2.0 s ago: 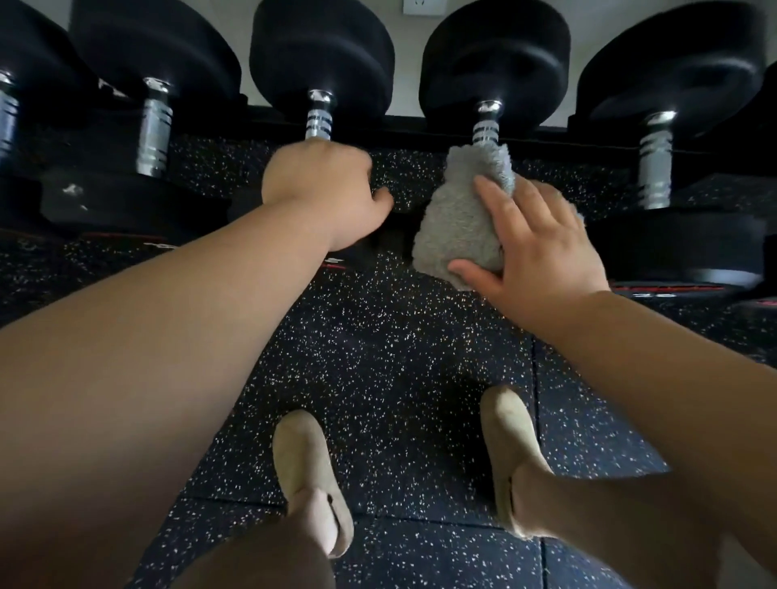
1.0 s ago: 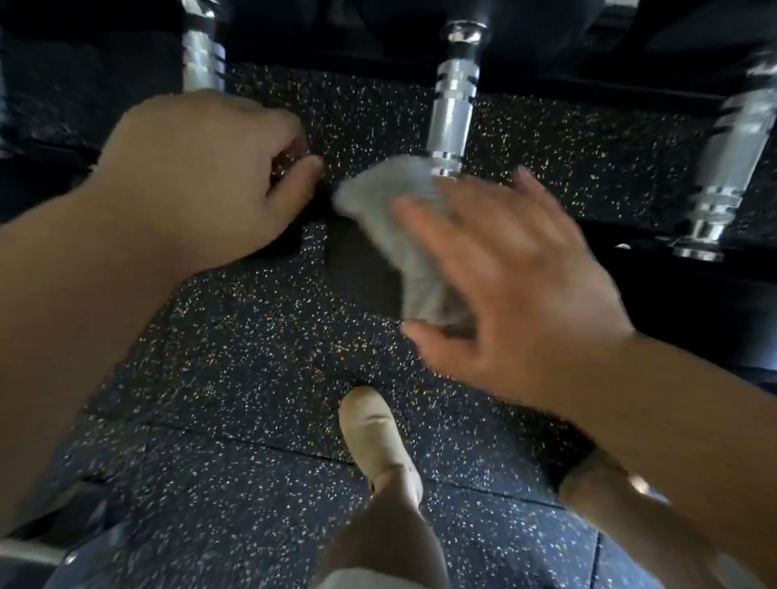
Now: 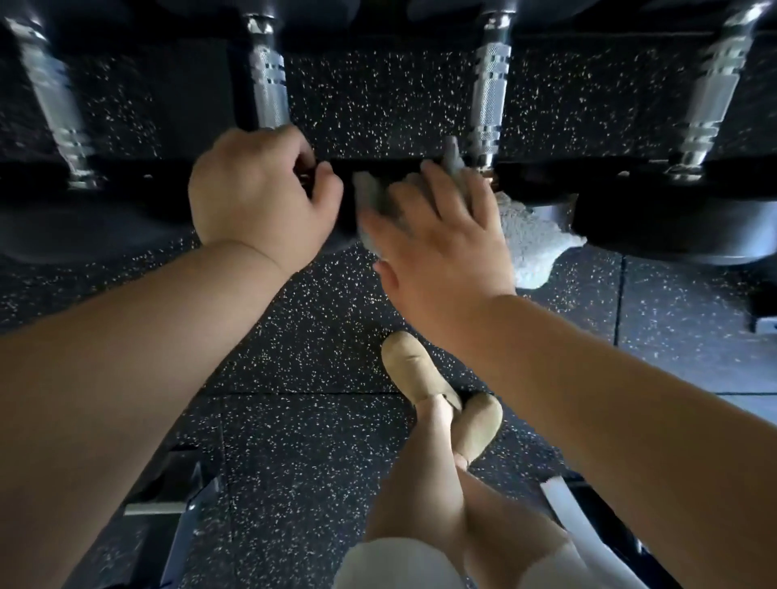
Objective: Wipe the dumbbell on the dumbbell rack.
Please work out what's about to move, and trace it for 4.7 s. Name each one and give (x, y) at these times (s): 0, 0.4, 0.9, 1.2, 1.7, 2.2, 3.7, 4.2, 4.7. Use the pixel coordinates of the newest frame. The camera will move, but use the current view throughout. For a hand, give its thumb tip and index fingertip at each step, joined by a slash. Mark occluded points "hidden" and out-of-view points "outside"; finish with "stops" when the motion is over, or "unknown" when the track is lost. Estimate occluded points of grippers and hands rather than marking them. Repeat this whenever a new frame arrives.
gray cleaning cloth: (486, 225) (483, 221) (472, 218) (470, 209) (468, 223) (446, 220) (510, 247) (465, 247) (446, 225)
right hand: (388, 252)/(383, 189) (495, 223)/(532, 161) (424, 250)/(439, 186) (443, 248)/(454, 189) (415, 265)/(430, 194) (442, 223)/(457, 189) (593, 200)/(522, 197) (520, 237)/(443, 209) (421, 219)/(397, 236)

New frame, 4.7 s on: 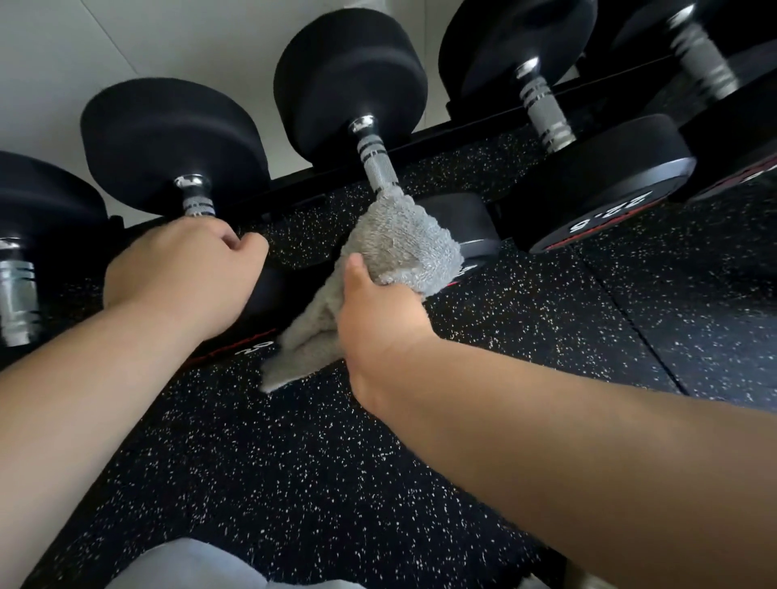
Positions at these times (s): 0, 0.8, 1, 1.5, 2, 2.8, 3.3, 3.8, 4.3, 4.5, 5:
gray cleaning cloth: (382, 261) (426, 241) (380, 248) (392, 227) (401, 239) (406, 206) (407, 208) (405, 215) (409, 214) (414, 218) (398, 198)
right hand: (346, 249)/(346, 304) (439, 186)/(517, 143) (339, 203)/(384, 94) (341, 240)/(351, 205) (362, 192)/(390, 199) (352, 173)/(388, 183) (362, 171)/(403, 170) (344, 155)/(382, 152) (341, 157)/(366, 171) (361, 215)/(384, 210) (348, 172)/(383, 178)

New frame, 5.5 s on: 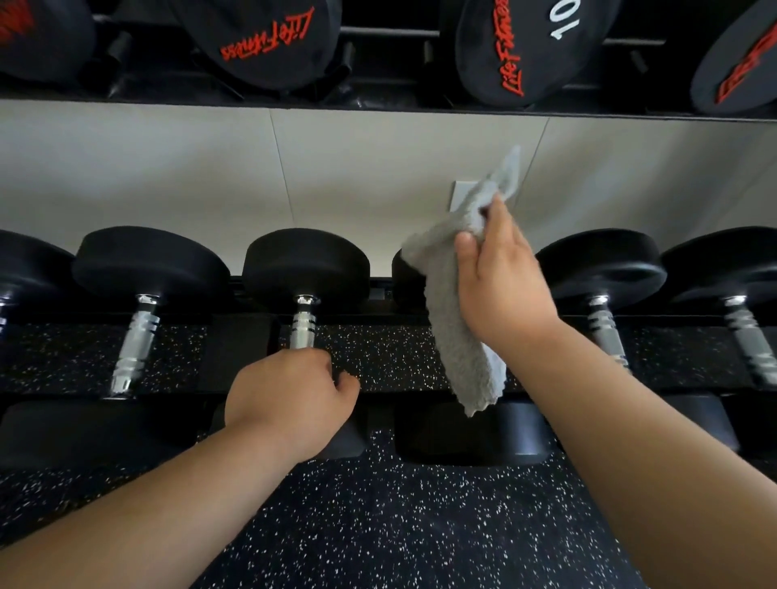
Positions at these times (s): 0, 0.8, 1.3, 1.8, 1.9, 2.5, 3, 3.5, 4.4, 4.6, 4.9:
gray cleaning cloth: (458, 291) (444, 292) (438, 284) (437, 283) (449, 276) (460, 272) (444, 276) (415, 293) (331, 270) (302, 291) (295, 274)
left hand: (349, 361)/(324, 386) (348, 363)/(326, 381) (348, 363)/(322, 385) (347, 363)/(324, 385) (347, 362)/(322, 385) (347, 361)/(320, 385) (348, 362)/(323, 385) (347, 364)/(323, 385) (231, 342)/(224, 341) (165, 360)/(157, 350) (156, 368)/(152, 369)
right hand: (464, 231)/(488, 201) (412, 235)/(428, 233) (415, 251)/(438, 225) (433, 289)/(430, 226) (452, 281)/(467, 221) (472, 252)/(499, 232) (435, 251)/(455, 214) (396, 279)/(414, 232) (357, 191)/(351, 232) (304, 269)/(338, 222) (286, 248)/(316, 213)

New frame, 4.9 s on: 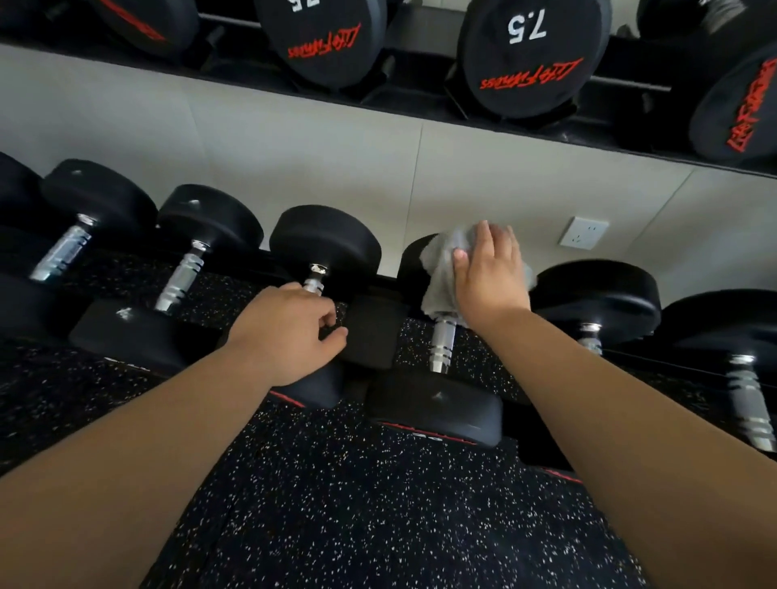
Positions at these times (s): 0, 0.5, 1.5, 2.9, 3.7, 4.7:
gray cleaning cloth: (455, 273) (441, 277) (433, 280) (429, 396) (423, 395) (450, 421)
right hand: (460, 249)/(484, 224) (433, 267)/(467, 229) (427, 268)/(429, 233) (412, 418)/(446, 365) (400, 407)/(438, 363) (479, 388)/(492, 372)

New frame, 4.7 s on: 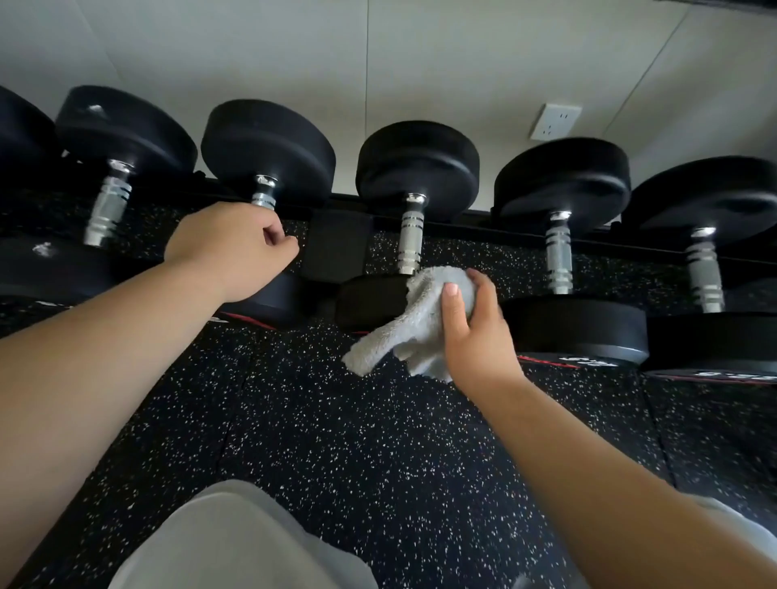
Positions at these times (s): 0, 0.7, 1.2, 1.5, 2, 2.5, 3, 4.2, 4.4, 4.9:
gray cleaning cloth: (422, 322) (419, 304) (418, 270) (410, 240) (406, 242) (402, 240) (407, 238) (326, 279) (280, 284) (206, 269)
left hand: (293, 237)/(279, 251) (295, 238)/(280, 250) (295, 239)/(280, 251) (292, 237)/(278, 251) (291, 236)/(277, 249) (285, 234)/(274, 251) (283, 233)/(274, 250) (238, 235)/(234, 244) (114, 249)/(96, 241) (129, 250)/(111, 243)
right hand: (448, 284)/(461, 270) (383, 258)/(404, 268) (388, 271)/(385, 282) (399, 202)/(412, 199) (386, 220)/(401, 208) (382, 215)/(406, 230) (388, 209)/(415, 228) (298, 304)/(334, 279) (259, 278)/(283, 253) (137, 289)/(159, 234)

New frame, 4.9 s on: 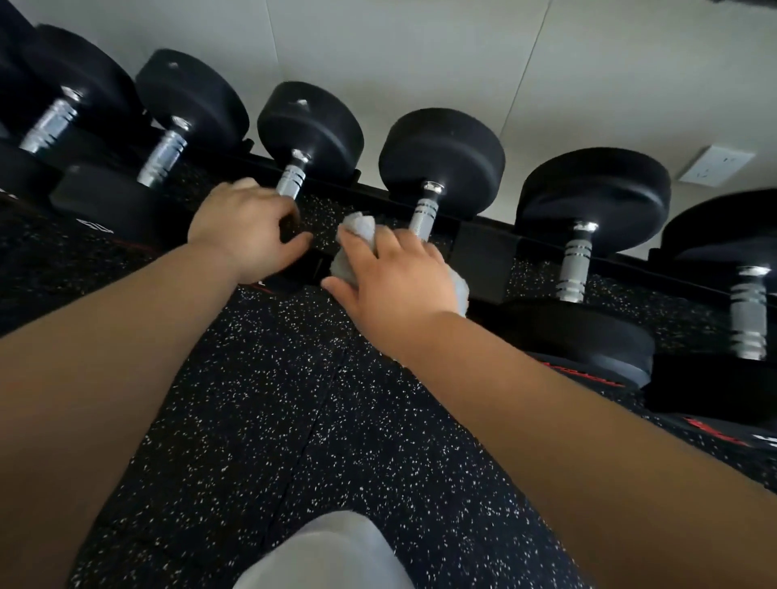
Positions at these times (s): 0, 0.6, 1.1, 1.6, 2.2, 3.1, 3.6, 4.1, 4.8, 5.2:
gray cleaning cloth: (388, 265) (359, 285) (362, 270) (400, 289) (407, 281) (419, 258) (411, 229) (426, 234) (452, 161) (425, 164)
left hand: (312, 234)/(292, 224) (298, 222)/(283, 221) (299, 223)/(285, 222) (300, 222)/(288, 220) (299, 222)/(288, 218) (296, 226)/(286, 225) (295, 224)/(286, 223) (294, 225)/(284, 223) (297, 220)/(286, 222) (290, 195)/(278, 194)
right hand: (331, 273)/(351, 224) (315, 254)/(340, 244) (334, 279)/(350, 264) (385, 317)/(424, 248) (387, 290)/(430, 243) (409, 231)/(413, 253) (402, 233)/(413, 238) (430, 208)/(431, 233) (420, 141)/(406, 101) (367, 165)/(368, 133)

